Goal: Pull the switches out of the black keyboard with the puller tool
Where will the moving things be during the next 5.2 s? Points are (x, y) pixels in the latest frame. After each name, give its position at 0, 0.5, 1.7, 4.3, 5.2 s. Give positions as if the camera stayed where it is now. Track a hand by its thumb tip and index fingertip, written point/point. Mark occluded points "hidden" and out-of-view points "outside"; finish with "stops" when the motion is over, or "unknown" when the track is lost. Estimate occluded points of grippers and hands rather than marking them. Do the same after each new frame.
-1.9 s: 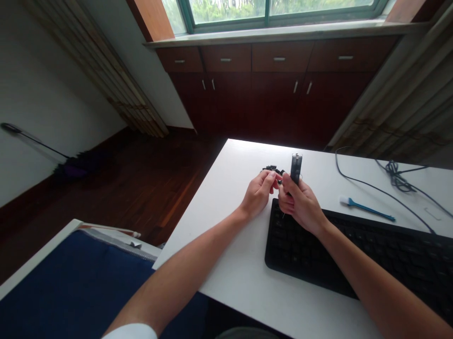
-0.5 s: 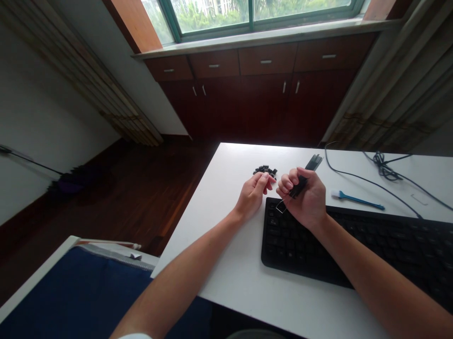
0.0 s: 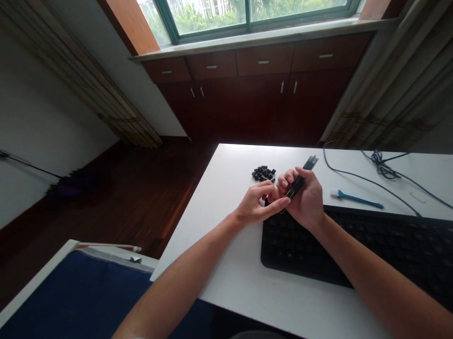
black puller tool: (298, 182) (299, 181) (292, 178) hidden (314, 176)
left hand: (289, 202)/(274, 207) (285, 194)/(276, 204) (265, 172)/(272, 193) (313, 229)/(293, 199) (269, 188)/(268, 186)
right hand: (297, 167)/(296, 183) (297, 168)/(297, 182) (277, 174)/(284, 188) unknown

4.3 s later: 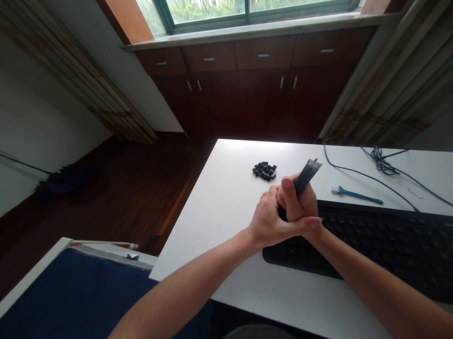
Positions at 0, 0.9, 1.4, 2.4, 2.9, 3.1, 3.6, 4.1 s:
black puller tool: hidden (317, 172) (315, 173) (297, 176) (294, 181) (287, 187) (292, 189) (295, 187)
left hand: (316, 225)/(295, 195) (271, 184)/(269, 182) (263, 182)/(266, 182) (274, 181)/(277, 185) (273, 181)/(278, 185) (271, 179)/(278, 185) (267, 186)/(286, 186) (308, 215)/(292, 185)

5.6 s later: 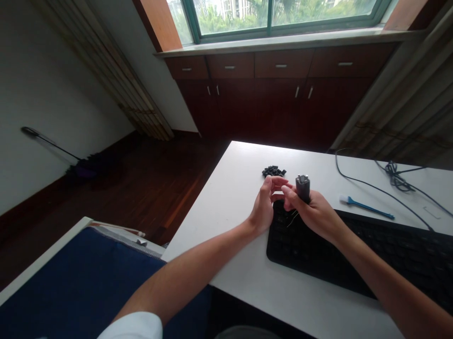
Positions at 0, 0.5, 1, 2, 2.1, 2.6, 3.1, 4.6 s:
black puller tool: (302, 193) (305, 195) (300, 197) (323, 206) (321, 203) (328, 193) (315, 196) (309, 212)
left hand: (268, 176)/(288, 184) (269, 176)/(287, 185) (271, 178)/(290, 185) (320, 246)/(301, 210) (319, 245)/(302, 208) (290, 237)/(285, 208) (291, 241)/(290, 203) (296, 211)/(296, 216)
right hand: (283, 191)/(286, 208) (288, 187)/(291, 204) (281, 190)/(286, 209) (299, 190)/(305, 214) (299, 189)/(305, 213) (309, 181)/(315, 205) (294, 187)/(300, 207) (286, 203)/(286, 213)

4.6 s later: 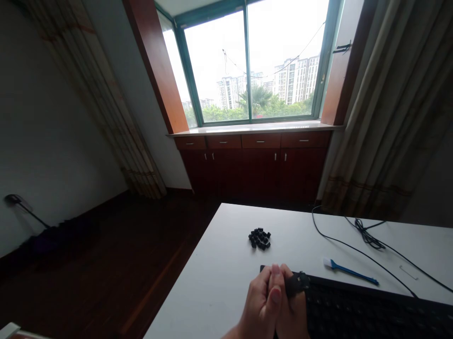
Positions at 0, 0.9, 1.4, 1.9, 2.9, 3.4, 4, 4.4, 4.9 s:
black puller tool: (292, 285) (306, 267) (283, 276) (288, 286) (317, 268) (315, 267) (314, 267) stops
small black keycap: hidden hidden hidden hidden (264, 258) (249, 241) (252, 248) (246, 247) (247, 247)
left hand: (277, 287)/(284, 292) (270, 284)/(269, 284) (258, 261)/(279, 267) (261, 264)/(275, 293) (263, 257)/(264, 260) (251, 243)/(251, 239) (249, 248)/(253, 250) (242, 244)/(245, 244) (245, 247)/(247, 242)
right hand: (270, 276)/(272, 289) (285, 255)/(294, 280) (267, 264)/(266, 282) (271, 267)/(272, 290) (300, 249)/(305, 275) (298, 249)/(304, 276) (297, 249)/(302, 276) stops

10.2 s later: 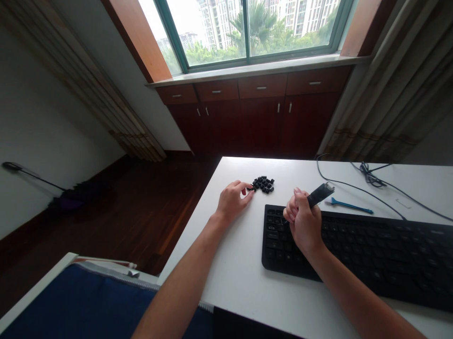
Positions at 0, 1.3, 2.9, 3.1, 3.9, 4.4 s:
black puller tool: (311, 200) (310, 200) hidden (375, 276) (332, 200) (336, 200)
left hand: (252, 192)/(252, 188) (256, 192)/(257, 192) (280, 197)/(276, 204) (280, 201)/(278, 204) (282, 204)/(281, 202) (283, 208)/(285, 204)

